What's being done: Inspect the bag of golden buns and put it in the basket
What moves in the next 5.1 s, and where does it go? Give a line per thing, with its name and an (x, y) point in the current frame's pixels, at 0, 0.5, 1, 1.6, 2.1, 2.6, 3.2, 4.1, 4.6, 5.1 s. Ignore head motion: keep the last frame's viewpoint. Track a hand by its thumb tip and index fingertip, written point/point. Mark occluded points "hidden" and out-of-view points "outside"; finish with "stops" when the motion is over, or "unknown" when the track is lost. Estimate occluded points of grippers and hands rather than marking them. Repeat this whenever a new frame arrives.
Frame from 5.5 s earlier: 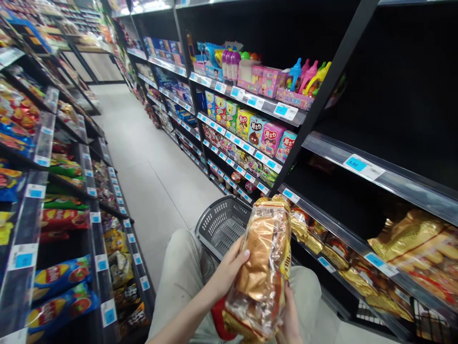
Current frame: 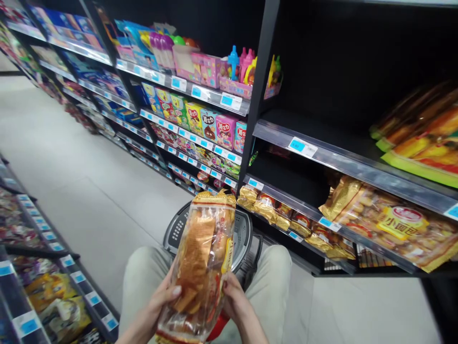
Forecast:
bag of golden buns: (199, 266) (217, 265) (222, 266) (219, 270) (228, 266) (227, 268) (235, 273) (237, 255) (242, 256) (248, 258)
left hand: (180, 280)/(185, 253) (207, 272)/(196, 243) unknown
right hand: (222, 284)/(215, 278) (227, 285)/(227, 258) (229, 285)/(230, 259) (228, 277)/(227, 259) (244, 287)/(240, 260) unknown

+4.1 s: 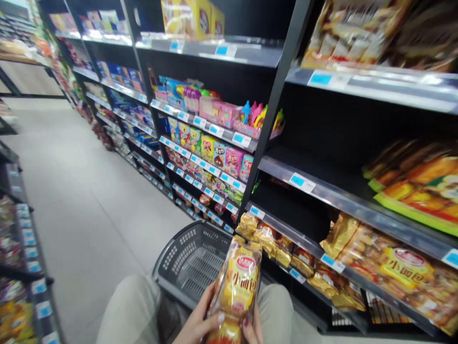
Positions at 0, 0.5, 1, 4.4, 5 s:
bag of golden buns: (235, 291) (241, 294) (247, 296) (238, 278) hidden
bag of golden buns: hidden hidden hidden (256, 291) (221, 295)

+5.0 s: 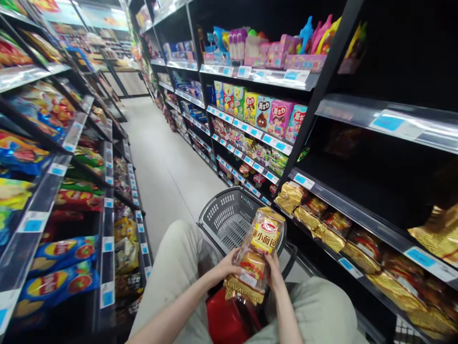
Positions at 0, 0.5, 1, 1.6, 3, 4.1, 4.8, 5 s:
left hand: (244, 272)/(246, 251) (246, 268)/(247, 253) (247, 268)/(248, 253) (247, 268)/(248, 252) (239, 270)/(247, 260) (244, 267)/(247, 240) (244, 266)/(246, 241) (243, 262)/(246, 241)
right hand: (265, 251)/(268, 240) (267, 249)/(268, 241) (268, 249)/(267, 240) (268, 249)/(268, 240) (270, 255)/(267, 251) (257, 254)/(263, 241) stops

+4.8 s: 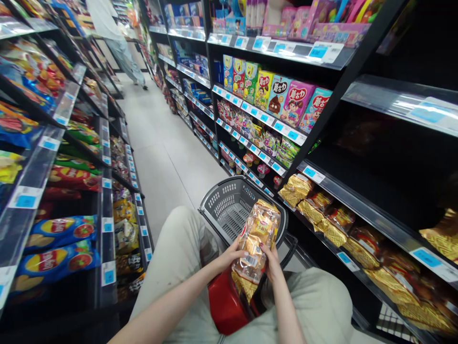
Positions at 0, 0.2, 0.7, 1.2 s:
left hand: (248, 255)/(250, 231) (247, 251)/(250, 231) (244, 257)/(253, 240) (251, 254)/(247, 226)
right hand: (261, 244)/(266, 232) (262, 244)/(265, 233) (269, 248)/(266, 243) (263, 243)/(270, 231)

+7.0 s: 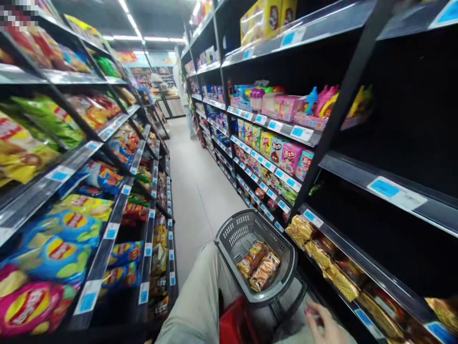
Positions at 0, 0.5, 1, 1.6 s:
bag of golden buns: (300, 230) (298, 235) (296, 241) (262, 263)

